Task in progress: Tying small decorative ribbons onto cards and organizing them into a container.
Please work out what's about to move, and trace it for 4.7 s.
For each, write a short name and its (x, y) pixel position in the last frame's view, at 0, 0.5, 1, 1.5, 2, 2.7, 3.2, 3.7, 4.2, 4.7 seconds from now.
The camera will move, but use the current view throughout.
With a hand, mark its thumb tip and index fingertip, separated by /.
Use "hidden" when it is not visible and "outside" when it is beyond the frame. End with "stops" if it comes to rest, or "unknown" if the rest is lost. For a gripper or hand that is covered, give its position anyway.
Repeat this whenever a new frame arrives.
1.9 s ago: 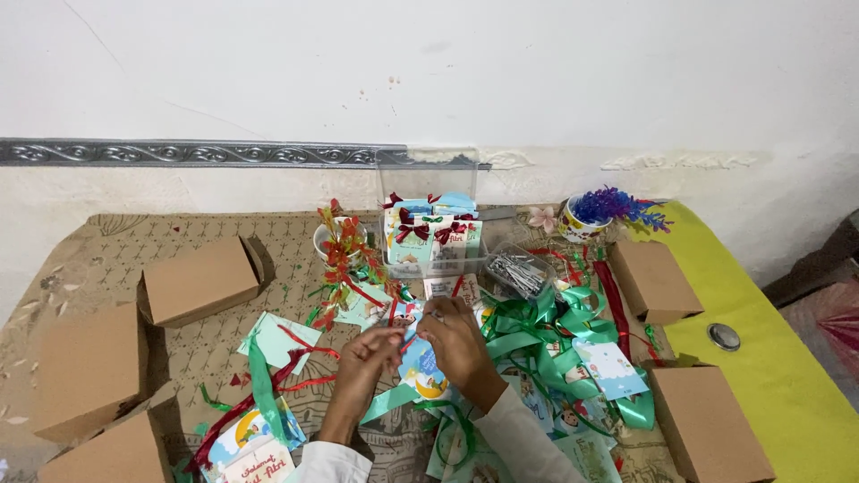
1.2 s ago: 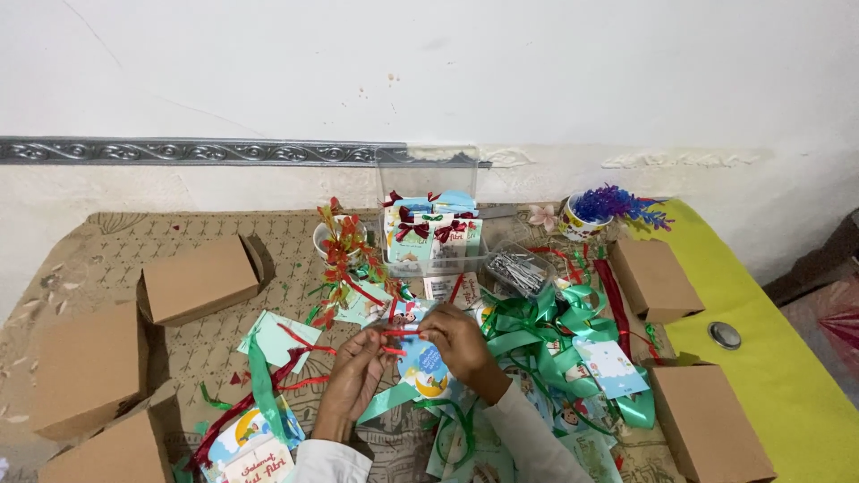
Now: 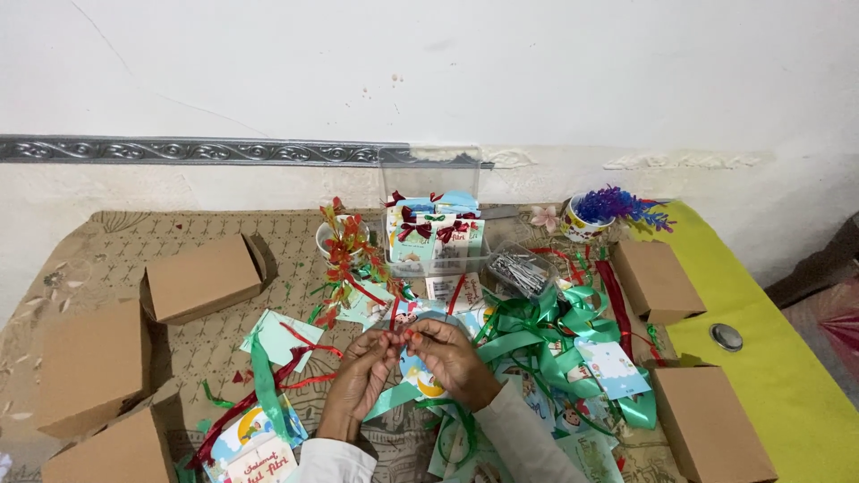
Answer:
left hand: (382, 342)/(385, 335) (395, 344)/(395, 336) (398, 345)/(397, 337) (395, 344)/(398, 333) (397, 347)/(398, 337) (408, 357)/(409, 342) (399, 345)/(404, 338) (396, 346)/(402, 340) (393, 349)/(397, 339) (400, 352)/(401, 342)

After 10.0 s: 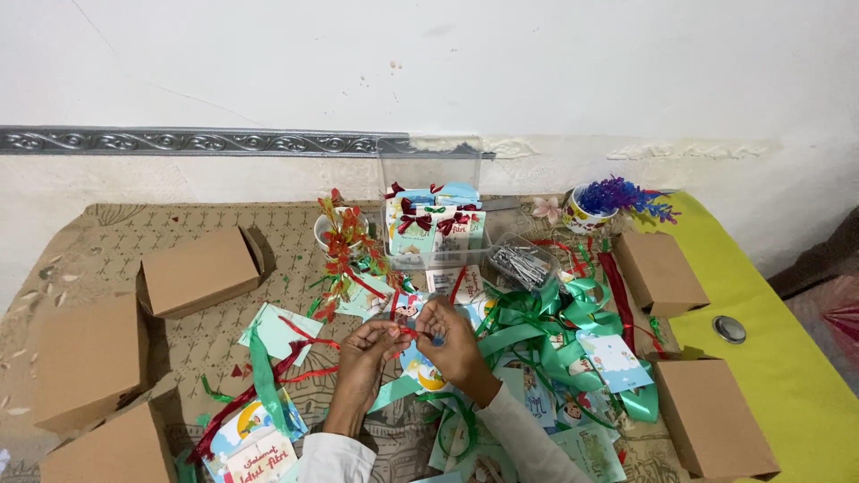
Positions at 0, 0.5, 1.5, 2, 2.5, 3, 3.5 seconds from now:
left hand: (395, 333)/(397, 326) (392, 332)/(394, 325) (402, 338)/(397, 314) (400, 336)/(392, 310) (403, 337)/(392, 307) (411, 344)/(404, 313) (410, 346)/(409, 322)
right hand: (418, 340)/(420, 324) (417, 345)/(416, 329) (412, 340)/(412, 333) (405, 339)/(408, 340) (416, 331)/(408, 317) (415, 339)/(411, 331) (417, 337)/(418, 337)

